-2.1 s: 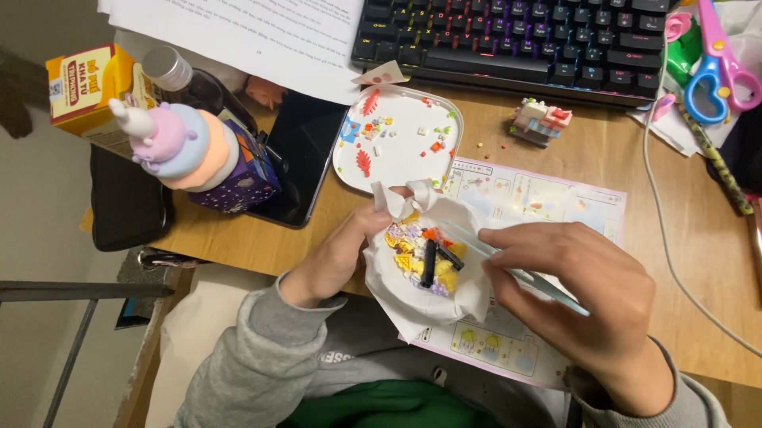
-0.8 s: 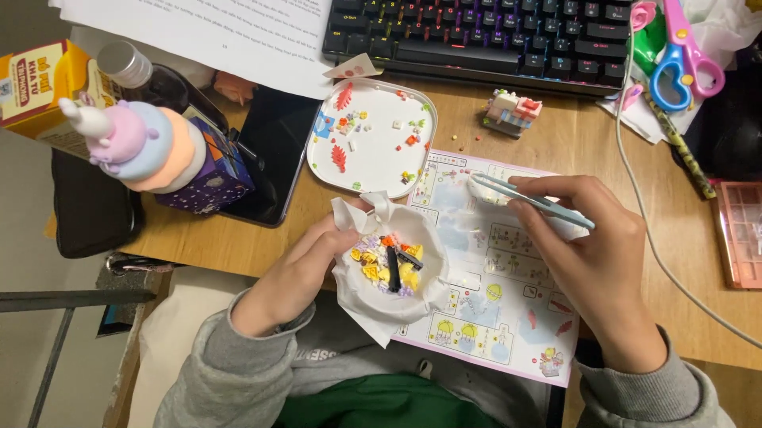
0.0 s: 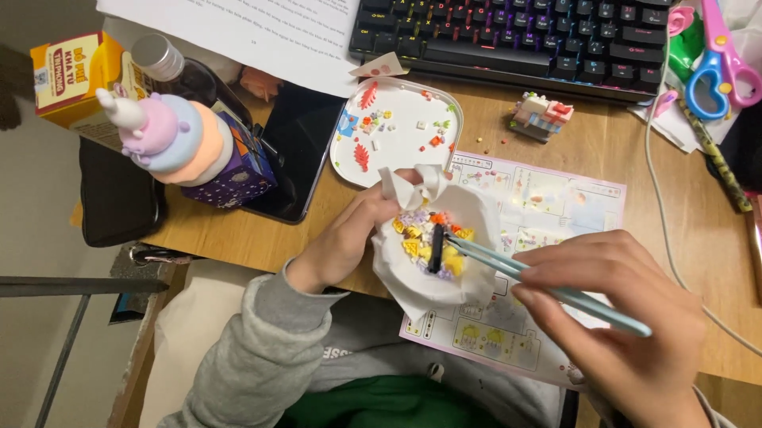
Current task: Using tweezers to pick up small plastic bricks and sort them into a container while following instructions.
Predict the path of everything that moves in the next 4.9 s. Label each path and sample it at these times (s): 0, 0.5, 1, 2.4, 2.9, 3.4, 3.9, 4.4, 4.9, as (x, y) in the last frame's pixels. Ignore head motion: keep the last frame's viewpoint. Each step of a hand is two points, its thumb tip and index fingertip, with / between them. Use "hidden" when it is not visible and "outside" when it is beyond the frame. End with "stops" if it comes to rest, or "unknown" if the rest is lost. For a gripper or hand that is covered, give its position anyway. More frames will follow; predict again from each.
white tissue-lined bowl of small bricks: (432, 247) (428, 251) (427, 255) (421, 238) (387, 242) (394, 262) (382, 264) (367, 263) (360, 259)
light blue tweezers: (545, 284) (495, 256) (489, 257) (555, 254) (558, 191) (531, 195) (581, 214) (493, 129) (492, 125)
left hand: (398, 201)/(437, 192) (399, 202)/(435, 187) (396, 205)/(435, 188) (381, 200)/(419, 190) (341, 212)/(370, 186) (353, 237)/(376, 210) (335, 238)/(361, 210) (314, 241)/(349, 202) (307, 237)/(339, 195)
right hand: (518, 290)/(527, 278) (475, 263)/(472, 250) (466, 256)/(458, 245) (524, 241)/(529, 242) (543, 180)/(541, 179) (524, 188)/(520, 186) (553, 208)/(555, 201) (475, 132)/(473, 123) (476, 129)/(474, 118)

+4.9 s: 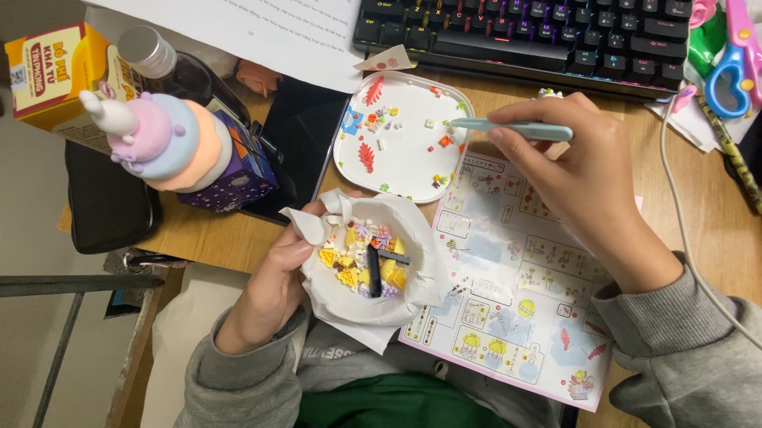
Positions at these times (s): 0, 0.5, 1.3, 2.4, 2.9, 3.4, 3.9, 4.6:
white tissue-lined bowl of small bricks: (368, 266) (368, 263) (362, 264) (354, 282) (354, 287) stops
light blue tweezers: (510, 127) (508, 125) (621, 173) (606, 185) (505, 190) (504, 188) (545, 170) (632, 187)
tiny yellow brick: (436, 178) (436, 178) (436, 178) (436, 178) (436, 178) (438, 179) (464, 158) (539, 164)
tiny light green brick: (446, 122) (445, 123) (527, 144) (524, 160) stops
left hand: (313, 245)/(343, 198) (311, 244)/(346, 195) (305, 246)/(327, 202) (298, 267)/(316, 223) (298, 273)/(324, 228) (298, 272)/(331, 224) (305, 275)/(343, 224) (307, 272)/(330, 225)
right hand: (492, 131)/(490, 119) (487, 130)/(487, 120) (595, 164)/(600, 157) (580, 182)/(580, 176) (488, 201)/(478, 183) (491, 199)/(479, 181) (522, 178)/(520, 163) (608, 181)/(609, 173)

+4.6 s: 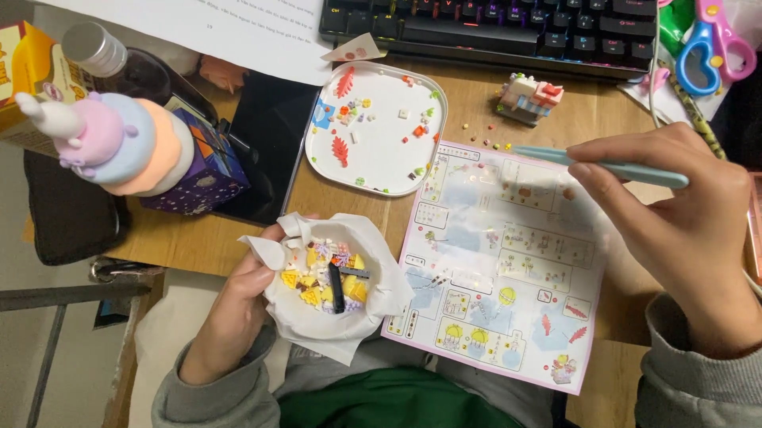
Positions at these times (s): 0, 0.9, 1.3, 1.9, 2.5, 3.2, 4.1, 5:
white tissue-lined bowl of small bricks: (329, 282) (330, 281) (347, 283) (405, 289) (344, 282) stops
light blue tweezers: (599, 165) (604, 167) (554, 221) (483, 283) (384, 107) (378, 108) hidden (393, 126)
left hand: (282, 269)/(306, 221) (277, 271)/(308, 220) (288, 269)/(328, 214) (341, 273)/(369, 223) (285, 273)/(318, 223) (280, 275)/(317, 222) (281, 274)/(312, 221) (287, 276)/(321, 221)
right hand: (576, 161)/(576, 152) (581, 163)/(578, 156) (525, 237)/(515, 208) (455, 297)/(447, 285) (368, 124)/(359, 106) (362, 120)/(355, 103) (346, 121)/(330, 116) (521, 142)/(536, 133)

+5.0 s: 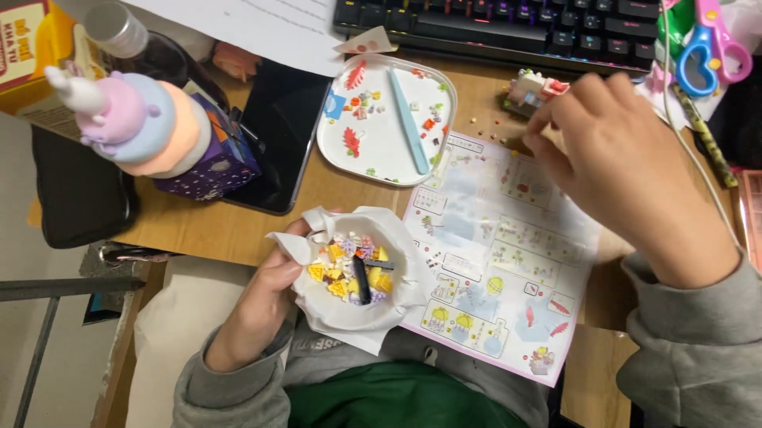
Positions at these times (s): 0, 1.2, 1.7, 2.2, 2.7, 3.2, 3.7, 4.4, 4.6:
white tissue-lined bowl of small bricks: (354, 273) (354, 275) (394, 260) (426, 267) (435, 235) (395, 269) (351, 274) (335, 259) (385, 248)
light blue tweezers: (408, 120) (516, 61) (624, 94) (574, 128) (607, 117) (535, 106) (496, 60) (487, 84) (481, 144)
left hand: (304, 265)/(335, 212) (300, 267)/(325, 216) (334, 249)/(352, 199) (371, 249)/(383, 204) (381, 224)/(396, 175) (335, 260)/(354, 214) (294, 270)/(331, 217) (274, 262)/(310, 205) (322, 260)/(349, 201)
right hand: (533, 137)/(548, 129) (512, 89)/(532, 88) (621, 99)/(635, 81) (586, 137)/(578, 113) (616, 128)/(613, 96) (546, 107)/(544, 84) (485, 43)/(495, 36) (479, 78)/(482, 70) (482, 144)/(479, 129)

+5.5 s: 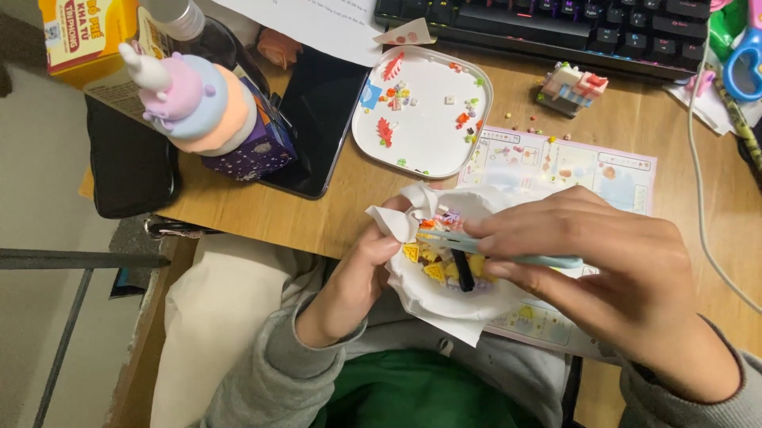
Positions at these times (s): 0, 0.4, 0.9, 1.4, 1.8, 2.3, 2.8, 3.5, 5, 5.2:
white tissue-lined bowl of small bricks: (452, 256) (457, 261) (463, 224) (483, 168) (481, 187) (493, 206) (490, 215) (481, 222) (358, 240) (360, 240)
light blue tweezers: (498, 250) (554, 268) (595, 275) (532, 254) (602, 266) (596, 279) (591, 278) (642, 251) (418, 29) (417, 31)
left hand: (399, 239)/(439, 193) (395, 246)/(430, 194) (409, 248)/(433, 206) (465, 228)/(461, 156) (459, 249)/(454, 177) (447, 235)/(457, 179) (435, 235)/(450, 185) (427, 236)/(443, 193) (307, 238)/(317, 208) (304, 237)/(316, 211)
right hand: (489, 274)/(485, 254) (536, 273)/(541, 256) (564, 275)/(585, 264) (536, 287)/(504, 268) (575, 275)/(588, 265) (561, 287)/(577, 269) (570, 293)/(587, 279) (638, 266)/(648, 254) (426, 63)/(426, 45) (427, 61)/(428, 44)

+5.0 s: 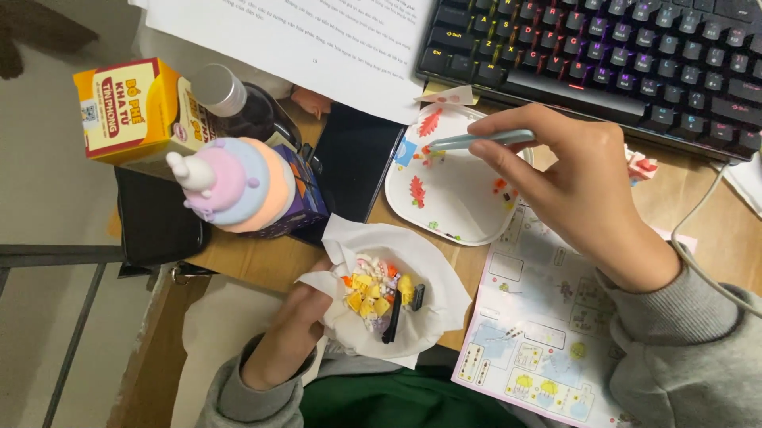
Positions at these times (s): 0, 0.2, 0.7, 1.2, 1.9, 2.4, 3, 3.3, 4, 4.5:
white tissue-lined bowl of small bricks: (383, 291) (384, 290) (379, 286) (370, 284) (365, 276) (364, 277) (376, 282) (387, 297) (420, 271) (431, 259)
light blue tweezers: (481, 140) (480, 141) (718, 225) (737, 270) (732, 266) (748, 260) (759, 283) outside outside hidden
tiny orange brick: (426, 150) (424, 150) (582, 198) (601, 231) (599, 225) stops
left hand: (334, 291)/(342, 253) (331, 289)/(340, 254) (325, 291)/(330, 254) (321, 280)/(349, 244) (317, 273)/(337, 237) (312, 274)/(339, 246) (320, 280)/(346, 244) (334, 292)/(360, 255) (366, 257)/(394, 226) (378, 253)/(376, 236)
right hand: (477, 149)/(479, 131) (478, 148)/(481, 130) (702, 213)/(712, 196) (716, 250)/(728, 239) (698, 238)/(711, 236) (722, 236)/(735, 228) (742, 322)/(701, 284) (738, 339)/(705, 291) (642, 221)/(615, 201) (643, 223)/(617, 208)

